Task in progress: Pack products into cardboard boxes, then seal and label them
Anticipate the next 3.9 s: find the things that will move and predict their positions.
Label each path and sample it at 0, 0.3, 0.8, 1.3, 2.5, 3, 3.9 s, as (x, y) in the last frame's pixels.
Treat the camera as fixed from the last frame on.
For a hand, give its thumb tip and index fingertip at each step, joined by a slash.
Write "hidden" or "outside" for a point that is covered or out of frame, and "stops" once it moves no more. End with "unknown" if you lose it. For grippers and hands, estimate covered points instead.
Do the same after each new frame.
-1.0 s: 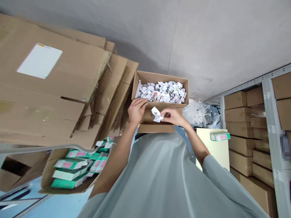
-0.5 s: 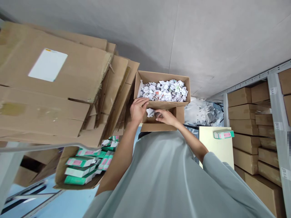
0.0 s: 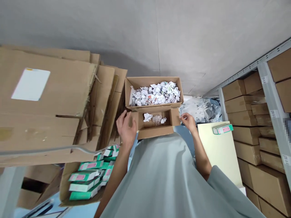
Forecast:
small cardboard shipping box: (156, 122) (154, 122) (164, 133) (193, 163) (231, 168) (249, 176) (252, 176)
crumpled white paper: (163, 121) (163, 121) (174, 137) (200, 174) (247, 185) (249, 181) hidden
left hand: (134, 119)/(131, 112) (133, 127)/(126, 122) (142, 133)/(142, 126) (180, 147)/(180, 141) (226, 150)/(224, 146) (224, 136)/(223, 130) (225, 133)/(223, 130)
right hand: (179, 117)/(181, 117) (177, 119)/(178, 121) (188, 139)/(187, 142) (217, 188)/(210, 188) (248, 197)/(239, 195) (263, 190)/(255, 186) (249, 157)/(246, 155)

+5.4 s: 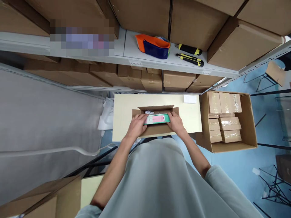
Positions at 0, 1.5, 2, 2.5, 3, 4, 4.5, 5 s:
small cardboard shipping box: (156, 122) (156, 121) (156, 121) (155, 122) (150, 128) outside outside outside
green and pink product box: (158, 119) (156, 122) (157, 121) (155, 120) (150, 130) outside outside outside
left hand: (144, 126)/(149, 115) (145, 129)/(146, 124) (150, 129)/(149, 123) (138, 128)/(138, 125) (128, 140)/(128, 143) outside outside outside
right hand: (168, 122)/(167, 115) (169, 123)/(168, 120) (164, 125)/(165, 122) (171, 123)/(171, 123) (172, 127)/(173, 129) outside outside outside

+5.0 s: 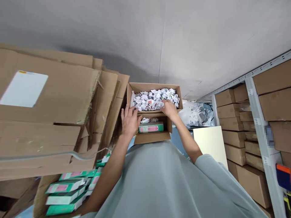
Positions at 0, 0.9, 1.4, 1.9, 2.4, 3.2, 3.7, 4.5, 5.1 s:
crumpled white paper: hidden (161, 120) (159, 129) (158, 129) (158, 129) (158, 129) (158, 129) (158, 129) hidden
crumpled white paper: hidden hidden hidden hidden hidden (151, 117) (147, 130) stops
right hand: (162, 108)/(162, 102) (163, 123)/(164, 116) (163, 128)/(163, 121) (146, 107)/(144, 102) (147, 106)/(145, 107) (153, 116)/(152, 114) (155, 123)/(153, 120) (139, 104)/(134, 99) (152, 125)/(149, 117)

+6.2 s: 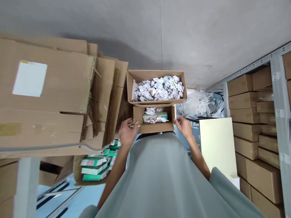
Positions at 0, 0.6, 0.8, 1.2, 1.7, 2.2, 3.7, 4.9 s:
small cardboard shipping box: (155, 119) (162, 133) (174, 147) (203, 175) (227, 182) (236, 176) (235, 170) (233, 167)
green and pink product box: (155, 117) (160, 134) (171, 145) (197, 169) (221, 178) (231, 174) hidden hidden
crumpled white paper: (163, 120) (168, 134) (178, 148) (198, 173) (219, 181) (228, 178) hidden hidden
crumpled white paper: (152, 121) (157, 134) (168, 145) (193, 166) (217, 174) (227, 170) hidden hidden
crumpled white paper: (158, 119) (164, 133) (173, 145) (195, 168) (218, 176) (227, 172) hidden hidden
left hand: (136, 122)/(131, 119) (139, 132)/(138, 133) (154, 137)/(152, 137) (186, 154)/(182, 151) (214, 160)/(210, 157) (225, 157)/(220, 153) (225, 155)/(229, 154) (225, 153)/(224, 151)
right hand: (175, 119)/(176, 121) (182, 135)/(181, 137) (191, 153)/(189, 155) (206, 183)/(203, 185) (222, 190)/(220, 191) (230, 186)/(227, 188) (226, 176)/(231, 175) (229, 175)/(228, 174)

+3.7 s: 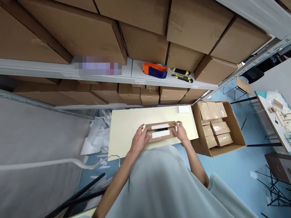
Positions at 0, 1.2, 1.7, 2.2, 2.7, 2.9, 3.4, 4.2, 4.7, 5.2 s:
small cardboard shipping box: (161, 131) (159, 131) (159, 131) (155, 129) (150, 128) stops
orange and blue tape dispenser: (156, 70) (156, 70) (156, 70) (156, 70) (156, 70) (156, 70) (152, 70) (153, 119) (153, 134) (160, 135)
left hand: (149, 135)/(149, 127) (149, 131)/(149, 128) (150, 130)/(148, 129) (143, 129)/(143, 127) (137, 127)/(138, 125) (140, 111)/(141, 110) (146, 73)/(150, 73) (151, 128)/(149, 127) (148, 142)/(147, 140) (146, 141)/(147, 139)
right hand: (173, 129)/(173, 123) (172, 127)/(172, 124) (163, 126)/(174, 121) (169, 125)/(170, 122) (164, 123)/(167, 119) (164, 106)/(169, 100) (153, 75)/(157, 70) (151, 125)/(152, 122) (151, 140)/(151, 137) (161, 141)/(160, 138)

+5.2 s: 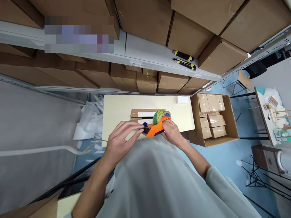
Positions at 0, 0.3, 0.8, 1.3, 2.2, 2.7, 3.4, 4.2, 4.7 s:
orange and blue tape dispenser: (157, 124) (158, 124) (157, 135) (160, 117) (158, 116) (157, 117) (158, 117) (177, 117) (179, 117)
left hand: (141, 130)/(143, 128) (141, 130)/(143, 131) (134, 128)/(133, 129) (124, 117)/(121, 119) (130, 117)/(129, 118) unknown
right hand: (157, 131)/(157, 128) (159, 130)/(158, 127) (162, 140)/(163, 136) (158, 119)/(166, 121) (154, 118)/(164, 118) (153, 118)/(164, 118) (153, 120)/(163, 119) (173, 120)/(181, 121) (175, 121)/(183, 121)

